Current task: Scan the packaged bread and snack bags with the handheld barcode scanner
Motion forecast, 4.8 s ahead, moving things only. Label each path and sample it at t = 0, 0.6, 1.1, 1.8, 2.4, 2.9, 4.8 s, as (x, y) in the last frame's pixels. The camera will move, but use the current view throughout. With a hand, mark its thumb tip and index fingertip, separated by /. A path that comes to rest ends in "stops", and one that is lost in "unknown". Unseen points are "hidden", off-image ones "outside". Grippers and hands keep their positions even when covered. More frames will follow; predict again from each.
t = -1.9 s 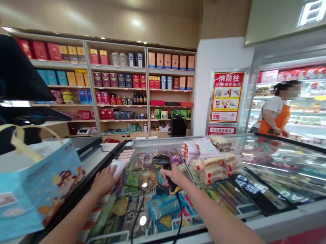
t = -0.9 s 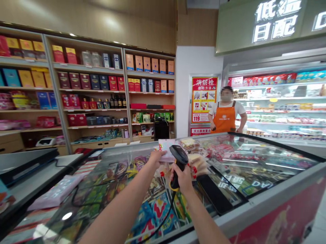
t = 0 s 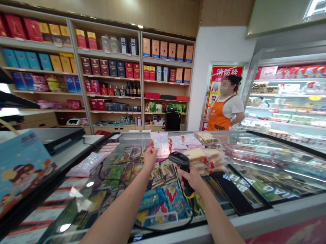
black handheld barcode scanner: (181, 165) (170, 161) (128, 163) (140, 157) (180, 145) (179, 145) (141, 160)
pale pink snack packet: (160, 145) (143, 145) (82, 163) (80, 163) (77, 163) stops
pale pink snack packet: (178, 143) (178, 143) (178, 143) (178, 143) (172, 145) (165, 136) (115, 146)
left hand: (158, 148)/(157, 147) (142, 147)/(141, 148) (79, 160)/(80, 162) unknown
right hand: (176, 169)/(178, 173) (164, 167)/(169, 170) (121, 169)/(128, 170) (131, 163)/(137, 164) (174, 145)/(175, 150) (173, 147)/(175, 150) (135, 167)/(142, 168)

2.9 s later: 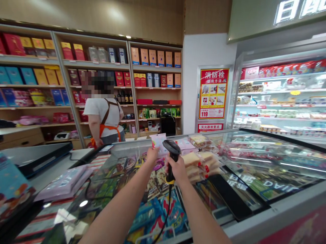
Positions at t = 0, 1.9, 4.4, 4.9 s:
black handheld barcode scanner: (172, 152) (133, 173) (165, 161) (164, 162)
pale pink snack packet: (159, 144) (105, 161) (59, 180) (59, 180)
pale pink snack packet: hidden (164, 159) (147, 148) (147, 148)
left hand: (160, 146)/(158, 147) (103, 162)/(101, 166) (148, 151)/(147, 151) (148, 152)/(147, 151)
right hand: (165, 155)/(168, 158) (125, 182)/(134, 182) (160, 165)/(163, 167) (159, 167)/(163, 170)

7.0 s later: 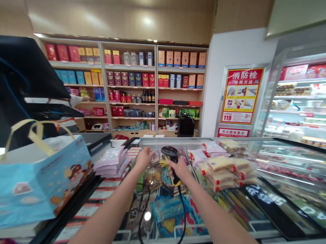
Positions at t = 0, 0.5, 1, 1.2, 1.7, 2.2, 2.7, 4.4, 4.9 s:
black handheld barcode scanner: (171, 157) (193, 152) (194, 151) (196, 153) (194, 157) (193, 158) (174, 159) (168, 158) (199, 146)
pale pink snack packet: (198, 156) (199, 153) (185, 143) (176, 145) (174, 145) (175, 145) (149, 153) (106, 186) (106, 186)
pale pink snack packet: (214, 148) (214, 148) (214, 148) (214, 148) (214, 148) (214, 148) (214, 148) (214, 148) (198, 145)
left hand: (153, 152)/(152, 149) (193, 150)/(192, 149) (186, 148)/(182, 148) (175, 150)/(172, 149) (175, 150)/(172, 148) (175, 149)/(172, 148) (148, 155)/(145, 154) unknown
right hand: (166, 160)/(169, 161) (188, 157)/(190, 158) (189, 156)/(191, 157) (191, 156)/(193, 159) (189, 161)/(192, 165) (188, 162)/(191, 165) (170, 163)/(174, 166) (165, 167)/(169, 164) (195, 153)/(196, 150)

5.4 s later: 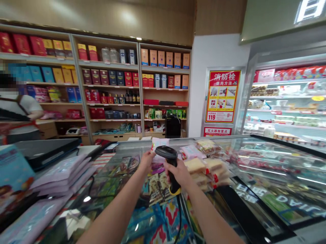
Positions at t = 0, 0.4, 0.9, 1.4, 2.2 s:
black handheld barcode scanner: (169, 158) (166, 163) (166, 165) (158, 167) (45, 223)
pale pink snack packet: (160, 147) (150, 151) (151, 150) (141, 150) (29, 210)
left hand: (159, 151)/(156, 152) (146, 153)/(144, 154) (147, 154)/(145, 154) (137, 155)/(135, 155) (10, 219)/(11, 219)
right hand: (162, 163)/(165, 166) (160, 169)/(165, 172) (160, 170)/(165, 174) (150, 172)/(156, 175) outside/(46, 236)

